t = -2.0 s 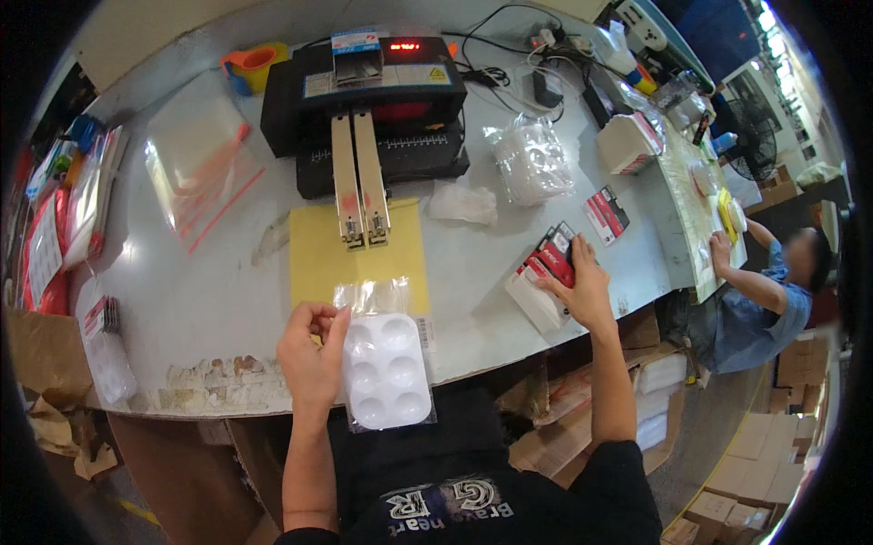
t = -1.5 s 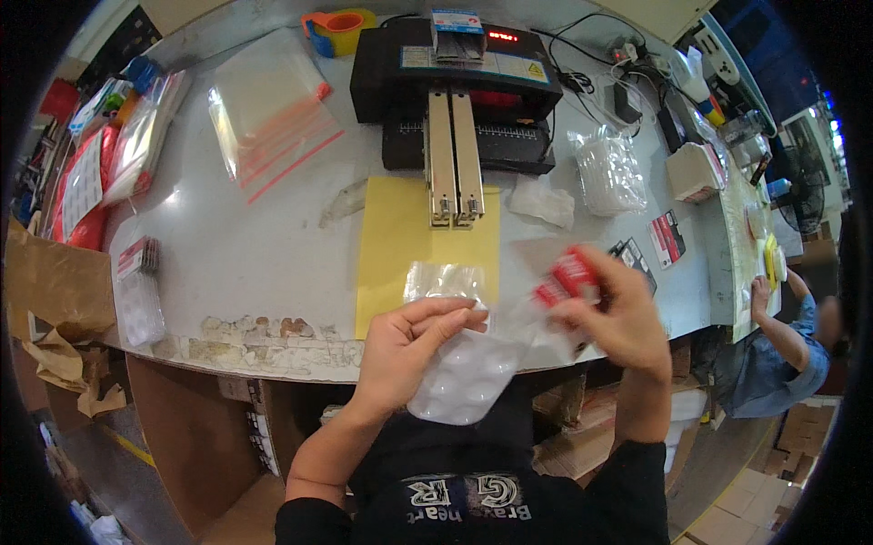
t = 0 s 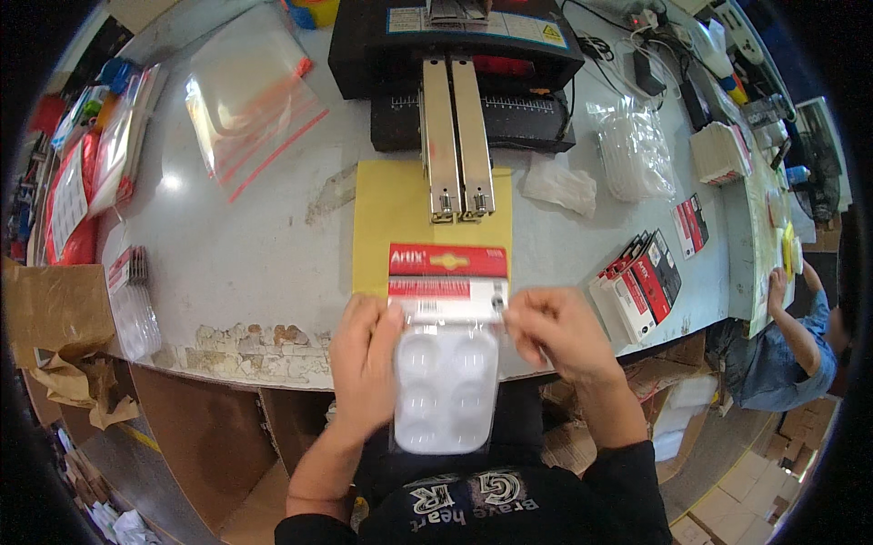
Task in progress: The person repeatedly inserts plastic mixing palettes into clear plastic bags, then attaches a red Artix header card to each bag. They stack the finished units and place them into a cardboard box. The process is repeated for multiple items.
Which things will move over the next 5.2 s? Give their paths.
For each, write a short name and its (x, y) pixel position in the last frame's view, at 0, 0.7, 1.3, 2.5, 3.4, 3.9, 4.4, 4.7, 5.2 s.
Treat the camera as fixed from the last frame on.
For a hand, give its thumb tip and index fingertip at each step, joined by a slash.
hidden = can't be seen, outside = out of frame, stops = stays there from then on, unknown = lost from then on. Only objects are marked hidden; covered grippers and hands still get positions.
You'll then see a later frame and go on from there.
bagged white palette: (445, 387) (450, 311) (332, 298) stops
red Artix header card: (447, 281) (442, 206) (296, 234) stops
bagged white palette: hidden (452, 374) (452, 374) (459, 373) (455, 370) (450, 384) (450, 301) (359, 317) (265, 312)
red Artix header card: hidden hidden (651, 273) (553, 277) (471, 273) (463, 282) (442, 200) (342, 218) (243, 248)
left hand: (393, 303)/(399, 319) (396, 237)/(395, 263) (290, 255)/(276, 265) (458, 333)/(446, 330) (396, 312)/(416, 321) (394, 306)/(405, 322) (396, 228)/(406, 248) (323, 242)/(319, 232) (419, 323)/(410, 318)
right hand: (503, 308)/(501, 328) (496, 236)/(490, 251) (632, 292)/(670, 252) (529, 320)/(548, 232) (517, 318)/(516, 329) (506, 316)/(505, 331) (495, 228)/(486, 241) (591, 259)/(619, 227) (638, 283)/(657, 252)

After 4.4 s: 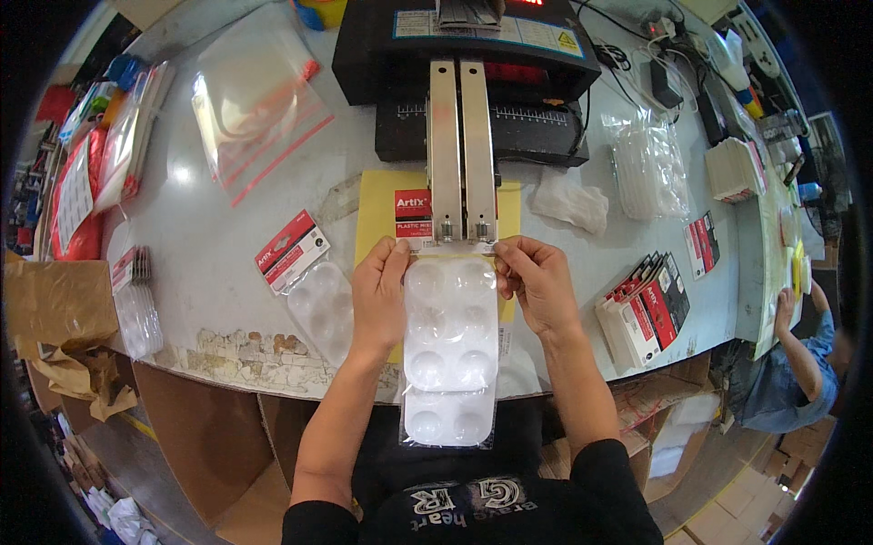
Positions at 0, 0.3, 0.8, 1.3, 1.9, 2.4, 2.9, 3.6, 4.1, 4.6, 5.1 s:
bagged white palette: (450, 324) (357, 333) (254, 337) stops
red Artix header card: (445, 222) (347, 228) (223, 273) stops
bagged white palette: (447, 409) (447, 409) (441, 400) (465, 405) (452, 392) (448, 323) (304, 313) (281, 313) stops
red Artix header card: hidden hidden (672, 295) (501, 324) (458, 296) (442, 221) (283, 236) (266, 238) stops
bagged white palette: hidden hidden hidden hidden hidden (440, 402) (440, 402) (457, 404) (440, 390) (451, 368) (451, 329)
red Artix header card: hidden hidden hidden hidden hidden hidden (660, 299) (498, 322) (446, 297) (446, 266) (444, 224)
left hand: (399, 242)/(410, 262) (324, 253)/(321, 242) (418, 343)/(409, 337) (455, 353)/(458, 355) (399, 319)/(415, 325) (399, 238)/(407, 261) (263, 262)/(255, 252) (446, 353)/(452, 355) (388, 325)/(406, 334) (397, 291)/(408, 304) (402, 243)/(407, 265)
right hand: (501, 245)/(491, 259) (599, 280)/(630, 248) (646, 308)/(667, 276) (485, 352)/(502, 311) (518, 332)/(512, 347) (502, 246)/(493, 258) (633, 307)/(683, 267) (474, 347)/(496, 309) (501, 337)/(507, 332) (503, 289)/(501, 297) (502, 248)/(497, 258)

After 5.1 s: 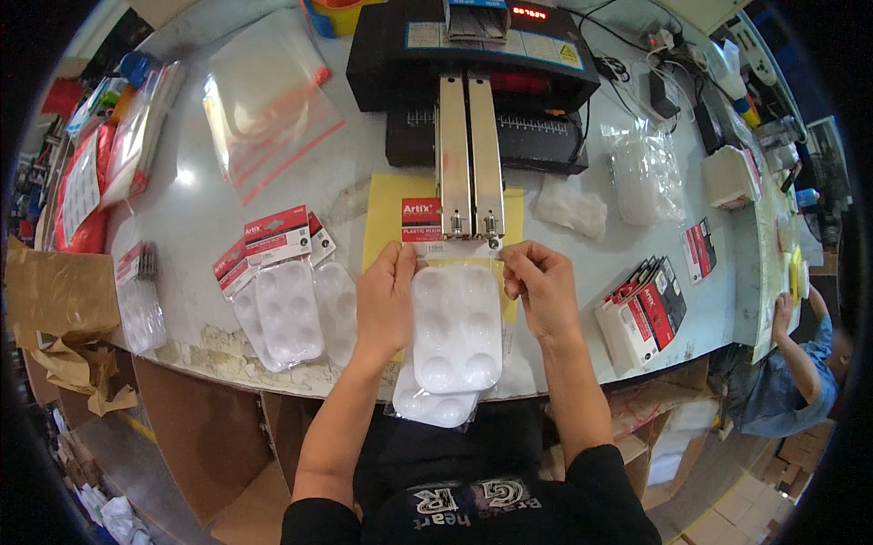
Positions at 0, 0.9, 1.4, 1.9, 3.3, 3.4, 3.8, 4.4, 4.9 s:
bagged white palette: (456, 327) (285, 311) stops
red Artix header card: (450, 228) (284, 232) stops
bagged white palette: (436, 395) (447, 367) (464, 382) (449, 376) (454, 319) (454, 320) (305, 315) (322, 309) (322, 309)
red Artix header card: hidden (671, 297) (497, 299) (478, 295) (451, 224) (451, 225) (285, 239) (307, 233) (307, 233)
bagged white palette: hidden hidden hidden hidden hidden hidden (444, 343) (467, 376) (471, 387)
red Artix header card: hidden hidden hidden hidden hidden hidden (655, 298) (571, 308) (511, 304)
left hand: (409, 244)/(413, 266) (420, 310)/(402, 302) (447, 327)/(445, 318) (412, 313)/(419, 310) (402, 241)/(410, 264) (400, 243)/(409, 263) (342, 273)/(324, 265) (445, 323)/(449, 324) (449, 325)/(451, 327)
right hand: (505, 250)/(500, 260) (643, 311)/(672, 277) (481, 324)/(503, 281) (496, 324)/(509, 300) (500, 248)/(495, 259) (508, 252)/(502, 259) (628, 330)/(677, 274) (565, 324)/(578, 285) (506, 321)/(521, 296)

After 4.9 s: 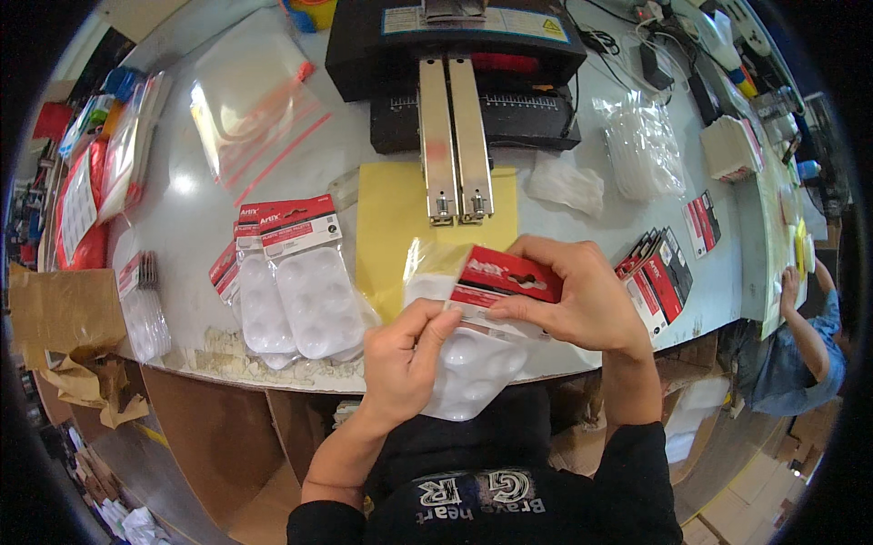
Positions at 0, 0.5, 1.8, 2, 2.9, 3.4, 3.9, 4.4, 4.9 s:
bagged white palette: (472, 373) (442, 366) (327, 311) (303, 296) (286, 279) stops
red Artix header card: (505, 286) (453, 269) (307, 218) (272, 223) (288, 202) stops
bagged white palette: hidden hidden (442, 316) (442, 316) (469, 378) (449, 363) (454, 327) (394, 317) (251, 298)
red Artix header card: hidden hidden (657, 271) (657, 275) (493, 298) (465, 275) (450, 231) (382, 218) (242, 224)
left hand: (444, 311)/(447, 313) (402, 287)/(407, 299) (293, 242)/(301, 255) (355, 260)/(331, 262) (456, 322)/(460, 323) (411, 297)/(420, 300) (405, 254)/(416, 266) (346, 242)/(351, 246) (324, 280)/(311, 238)
right hand: (501, 304)/(516, 277) (503, 301)/(499, 310) (613, 268)/(639, 234) (629, 303)/(679, 242) (486, 320)/(507, 292) (511, 308)/(509, 316) (502, 253)/(499, 267) (591, 240)/(585, 244) (622, 307)/(674, 243)

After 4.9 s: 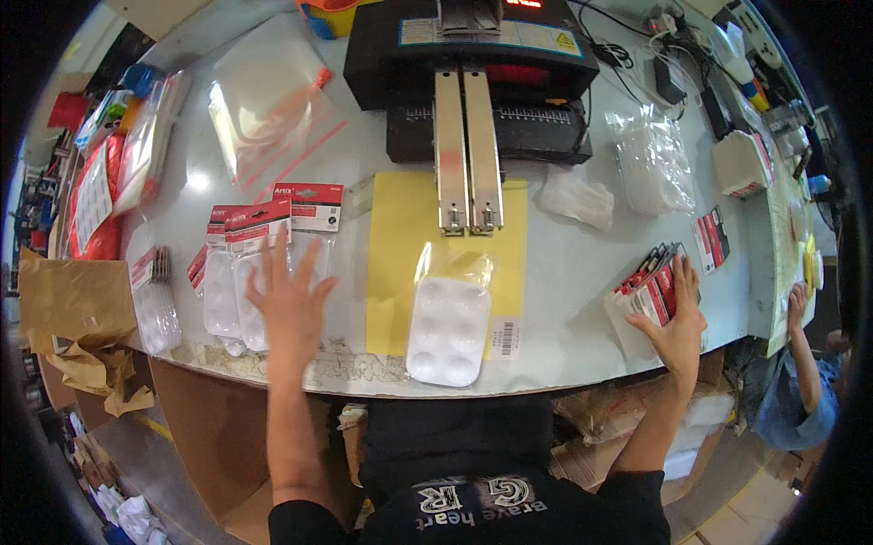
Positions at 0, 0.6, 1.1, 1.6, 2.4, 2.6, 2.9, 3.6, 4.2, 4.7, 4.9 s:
bagged white palette: (447, 331) (451, 332) (462, 359) (481, 380) (452, 369) (450, 365) (455, 341) (317, 296) stops
red Artix header card: (663, 286) (666, 286) (660, 293) (527, 314) (457, 283) (456, 280) (445, 247) (306, 221) stops
bagged white palette: hidden hidden hidden hidden hidden hidden hidden (447, 330) (467, 355) (479, 380) (462, 371)
red Artix header card: hidden hidden hidden hidden hidden hidden hidden (658, 290) (644, 310) (504, 309) (487, 292)
left hand: (336, 284)/(325, 243) (432, 279)/(412, 279) (447, 300)/(457, 287) (472, 332)/(484, 325) (408, 308)/(424, 311) (404, 307)/(420, 311) (407, 272)/(420, 283) (300, 247)/(276, 243) (456, 308)/(460, 304) (468, 335)/(471, 339) (443, 318)/(450, 318)
right hand: (628, 321)/(682, 258) (654, 305)/(687, 266) (637, 323)/(685, 264) (532, 333)/(545, 293) (513, 316)/(509, 326) (514, 321)/(507, 328) (506, 273)/(502, 284) (637, 311)/(689, 259) (605, 334)/(637, 288) (496, 337)/(513, 304) (510, 318)/(526, 292)

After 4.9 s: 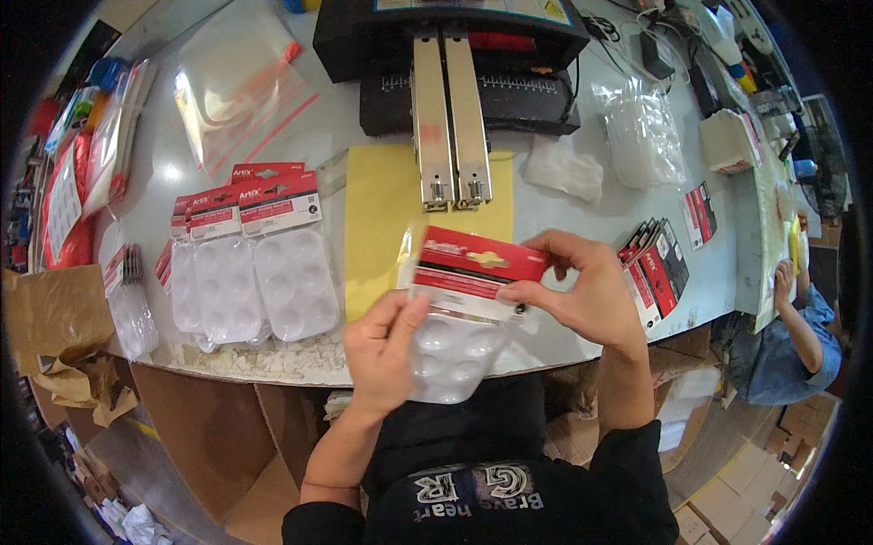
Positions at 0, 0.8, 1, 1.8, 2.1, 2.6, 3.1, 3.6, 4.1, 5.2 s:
bagged white palette: (452, 357) (441, 368) (444, 330) (444, 303) (442, 289) (303, 279) (337, 274) stops
red Artix header card: (477, 272) (447, 273) (436, 238) (433, 201) (431, 189) (288, 200) (319, 193) stops
bagged white palette: hidden hidden hidden hidden hidden (438, 305) (449, 351) (483, 375) (463, 371) (445, 334)
red Artix header card: hidden hidden hidden hidden hidden (656, 261) (656, 267) (544, 302) (494, 289) (441, 245)
left hand: (428, 301)/(435, 300) (393, 290)/(408, 300) (386, 255)/(405, 270) (388, 226)/(394, 251) (388, 223)/(396, 241) (419, 269)/(389, 255) (439, 299)/(450, 290) (468, 322)/(473, 318) (435, 313)/(439, 310) (395, 259)/(407, 271)
right hand: (500, 299)/(515, 270) (498, 306)/(494, 312) (498, 260)/(495, 268) (492, 229)/(491, 240) (500, 223)/(498, 230) (621, 298)/(672, 240) (627, 294)/(673, 236) (539, 324)/(552, 280) (510, 315)/(524, 291) (494, 266)/(487, 275)

